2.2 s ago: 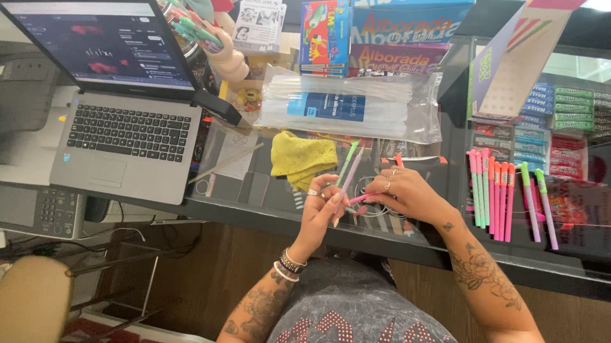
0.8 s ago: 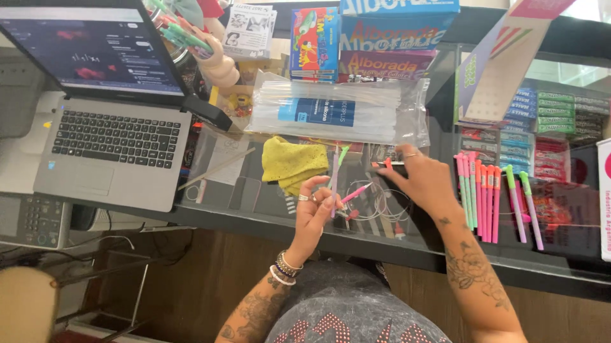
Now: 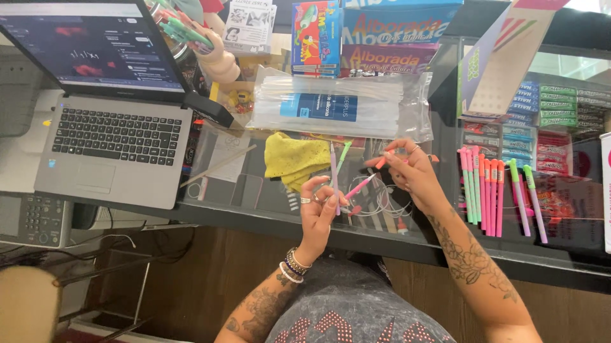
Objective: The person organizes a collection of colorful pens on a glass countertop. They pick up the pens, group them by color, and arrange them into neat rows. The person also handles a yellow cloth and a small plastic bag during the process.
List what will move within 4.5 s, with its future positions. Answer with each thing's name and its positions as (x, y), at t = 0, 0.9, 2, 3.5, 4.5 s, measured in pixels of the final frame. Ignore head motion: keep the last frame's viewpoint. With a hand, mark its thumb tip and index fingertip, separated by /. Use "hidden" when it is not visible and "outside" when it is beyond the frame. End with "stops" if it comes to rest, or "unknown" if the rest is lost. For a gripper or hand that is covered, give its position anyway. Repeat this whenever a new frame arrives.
hot pink pen: (355, 191) (355, 186) (356, 190) (352, 171) (352, 171)
lilac pen: (335, 178) (334, 178) (341, 185) (377, 191) (373, 190)
orange pen cap: (385, 159) (371, 173) (370, 178) (359, 153) (359, 153)
pink pen cap: hidden (389, 174) (380, 184) (414, 160) (401, 172)
left hand: (332, 196)/(325, 179) (332, 197)/(323, 179) (341, 203)/(334, 188) (355, 203)/(360, 193) (356, 202)/(366, 192)
right hand: (388, 155)/(388, 149) (369, 171)/(369, 167) (354, 188)/(353, 182) (418, 146)/(409, 128) (398, 165)/(381, 153)

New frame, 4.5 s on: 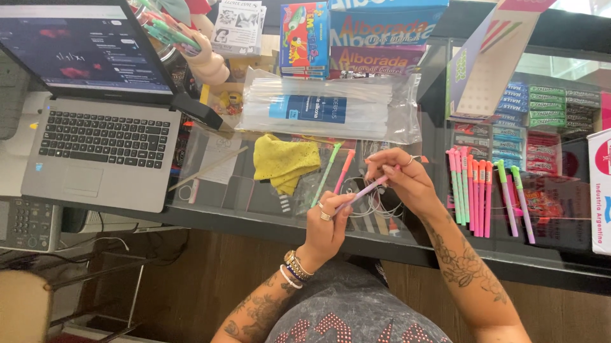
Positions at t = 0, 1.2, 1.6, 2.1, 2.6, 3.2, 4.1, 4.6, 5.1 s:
mint pen with green cap: (326, 174) (326, 174) (325, 174) (348, 160) (399, 129) (406, 143) (405, 129) (407, 134) (412, 142)
hot pink pen: (343, 175) (361, 170) (384, 164) (395, 159) (430, 143) (430, 140) (419, 129) (423, 133) (429, 143)
lilac pen: (362, 193) (379, 172) (395, 159) (404, 154) (434, 143) (426, 144) (431, 148) (421, 151) (425, 151)
orange pen cap: (349, 158) (373, 147) (386, 131) (408, 127) (451, 113) (443, 113) (433, 98) (435, 105) (443, 115)
pink pen cap: (390, 175) (389, 139) (408, 131) (422, 127) (457, 120) (442, 123) (449, 118) (442, 123) (446, 123)
left hand: (345, 206)/(355, 196) (370, 221)/(366, 189) (320, 197)/(317, 178) (344, 186)/(355, 167) (406, 150)/(414, 138) (404, 168)/(407, 154) (404, 150)/(415, 146) (408, 160)/(415, 154) (414, 167)/(417, 159)
right hand: (386, 169)/(370, 157) (369, 164)/(353, 168) (379, 158)/(390, 146) (392, 149)/(381, 133) (427, 138)/(418, 117) (416, 139)/(407, 124) (440, 138)/(408, 120) (428, 139)/(403, 123) (429, 138)/(413, 128)

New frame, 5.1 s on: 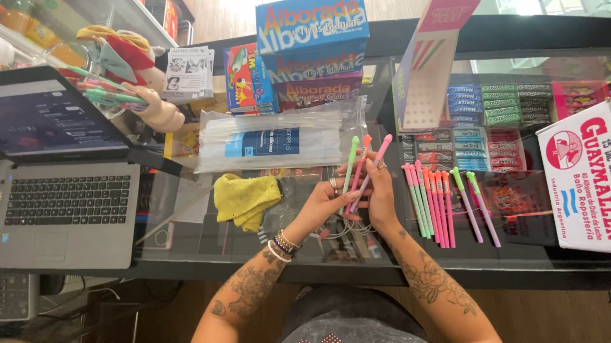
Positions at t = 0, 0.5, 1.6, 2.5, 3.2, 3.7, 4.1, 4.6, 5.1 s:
mint pen with green cap: (348, 171) (348, 170) (356, 176) (361, 181) (351, 171) (355, 177) (357, 175) (356, 178) (363, 178)
hot pink pen: (358, 173) (357, 169) (423, 222) (406, 209) (384, 214) (381, 215) (382, 214) (388, 210) (393, 208)
lilac pen: (370, 173) (364, 174) (430, 225) (416, 211) (393, 211) (386, 215) (387, 214) (395, 211) (400, 208)
orange pen cap: (366, 146) (364, 141) (409, 209) (405, 197) (383, 206) (382, 204) (384, 202) (391, 197) (397, 195)
pink pen cap: (385, 144) (372, 144) (418, 211) (420, 200) (394, 203) (389, 204) (391, 203) (400, 198) (406, 196)
mint pen with pink cap: (415, 201) (415, 201) (415, 201) (379, 174) (360, 173) (366, 176) (368, 176) (366, 177) (374, 176)
left hand: (360, 192)/(365, 182) (357, 186)/(362, 192) (360, 186)/(378, 187) (367, 191)/(391, 185) (360, 186)/(373, 194) (360, 200)/(377, 199) (363, 205)/(369, 189) (365, 202)/(377, 183) (369, 202)/(384, 178)
right hand: (370, 161)/(358, 152) (351, 166)/(344, 162) (419, 232)/(429, 225) (380, 217)/(386, 211) (357, 214)/(372, 231) (353, 216)/(346, 215) (355, 215)/(348, 211) (355, 220)/(360, 214) (356, 221)/(365, 217)

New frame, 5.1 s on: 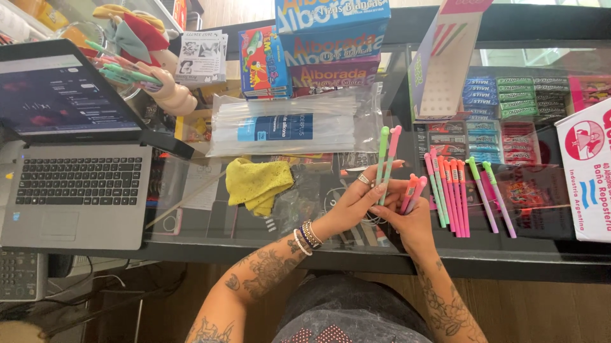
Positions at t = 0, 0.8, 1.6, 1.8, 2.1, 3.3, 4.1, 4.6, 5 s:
mint pen with green cap: (381, 160) (366, 141) (367, 179) (352, 175) (326, 167) (350, 188) (347, 192) stops
hot pink pen: (408, 194) (436, 202) (437, 216) (520, 206) (505, 205) (444, 222) (409, 217) (451, 207) (428, 198)
lilac pen: (415, 195) (449, 210) (447, 222) (527, 213) (512, 209) (456, 220) (417, 219) (460, 214) (433, 203)
orange pen cap: (412, 182) (428, 194) (423, 205) (512, 190) (494, 190) (438, 205) (395, 203) (441, 194) (414, 185)
pink pen cap: (421, 183) (451, 198) (437, 210) (523, 198) (506, 194) (454, 206) (405, 207) (454, 200) (423, 191)
mint pen with pink cap: (390, 162) (371, 142) (364, 173) (354, 171) (333, 165) (355, 195) (354, 201) stops
purple pen with green cap: (484, 194) (484, 194) (484, 194) (482, 194) (485, 194) (413, 209) (399, 199) (410, 207) (382, 186)
purple pen with green cap: (500, 199) (500, 199) (500, 199) (500, 199) (495, 198) (421, 217) (406, 202) (421, 214) (388, 188)
left hand: (385, 186)/(402, 161) (368, 166)/(379, 146) (334, 194)/(364, 162) (341, 189)/(345, 162) (338, 181)/(348, 175) (357, 205)/(364, 200) (367, 216)/(360, 189) (432, 263)/(439, 226) (404, 233)/(401, 199)
right hand: (370, 207)/(378, 204) (408, 216)/(418, 200) (437, 225)/(447, 218) (492, 216)/(520, 214) (492, 216)/(506, 222) (417, 234)/(420, 225) (408, 229)/(420, 232) (444, 219)/(451, 211) (424, 214)/(437, 207)

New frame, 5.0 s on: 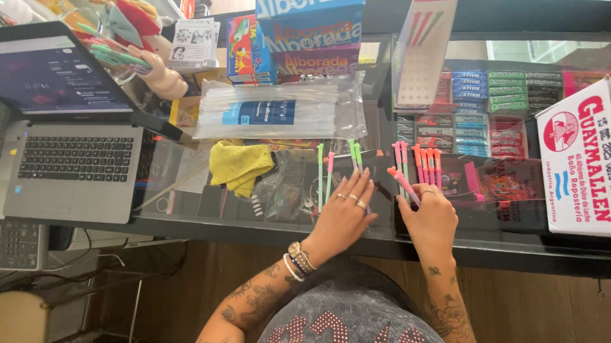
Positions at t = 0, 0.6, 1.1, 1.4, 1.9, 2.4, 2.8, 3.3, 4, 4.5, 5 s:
hot pink pen: (404, 185) (379, 196) (430, 208) (417, 217) (412, 216) (407, 197) (414, 194) stops
lilac pen: (409, 190) (383, 197) (437, 209) (425, 219) (424, 214) (466, 209) (447, 230) (384, 212) (304, 187) (300, 187) (303, 181)
orange pen cap: (393, 172) (367, 182) (436, 174) (414, 182) (420, 183) (405, 170) (414, 167) stops
pink pen cap: (399, 177) (375, 183) (445, 178) (425, 186) (431, 191) (471, 193) (454, 199) (388, 183) (310, 165) (299, 162) (304, 160)
mint pen with pink cap: (400, 174) (366, 194) stops
mint pen with pink cap: (407, 173) (372, 190) stops
purple pen with green cap: (356, 170) (348, 179) (347, 184) stops
purple pen with green cap: (362, 172) (353, 184) (352, 189) stops
left hand: (375, 216)/(372, 182) (364, 225)/(364, 195) (364, 226)/(364, 194) (368, 229)/(372, 200) (408, 250)/(389, 193) (421, 220)/(406, 211) (426, 218)/(409, 211) (388, 234)/(384, 238) (310, 203)/(294, 214) (311, 202)/(302, 201) (316, 199)/(302, 181)
right hand: (399, 200)/(412, 193) (379, 210)/(379, 201) (431, 200)/(418, 198) (418, 207)/(403, 212) (410, 205)/(394, 204) (468, 208)/(443, 206) (452, 214)/(438, 225) (401, 205)/(400, 196) (407, 210)/(407, 208) (326, 228)/(335, 225) (318, 220)/(320, 204)

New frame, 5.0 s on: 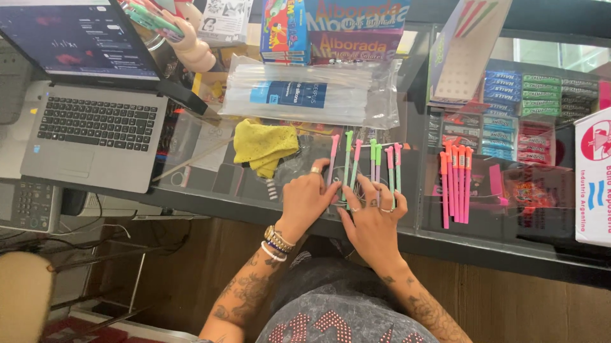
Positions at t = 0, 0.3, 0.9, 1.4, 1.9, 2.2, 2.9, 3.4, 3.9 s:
mint pen with green cap: (347, 166) (347, 166) (333, 169) (328, 169) stops
lilac pen: (331, 167) (331, 168) (325, 167) (317, 166) stops
pink pen cap: (335, 145) (336, 145) (328, 148) (316, 144) stops
mint pen with pink cap: (354, 172) (354, 172) (354, 172) (354, 172) (354, 172) (355, 172) (343, 163) stops
left hand: (341, 186)/(328, 167) (346, 183)/(339, 164) (340, 188)/(337, 181) (333, 191)/(331, 183) (353, 204)/(354, 181) (360, 208)/(363, 189) (352, 206)/(355, 179) (354, 204)/(356, 183) (373, 189)/(355, 185)
right hand: (342, 207)/(346, 191) (362, 219)/(373, 204) (366, 218)/(372, 202) (366, 219)/(372, 202) (364, 217)/(373, 196) (366, 218)/(376, 198) (366, 219)/(364, 197) (367, 218)/(374, 199) (388, 208)/(398, 203)

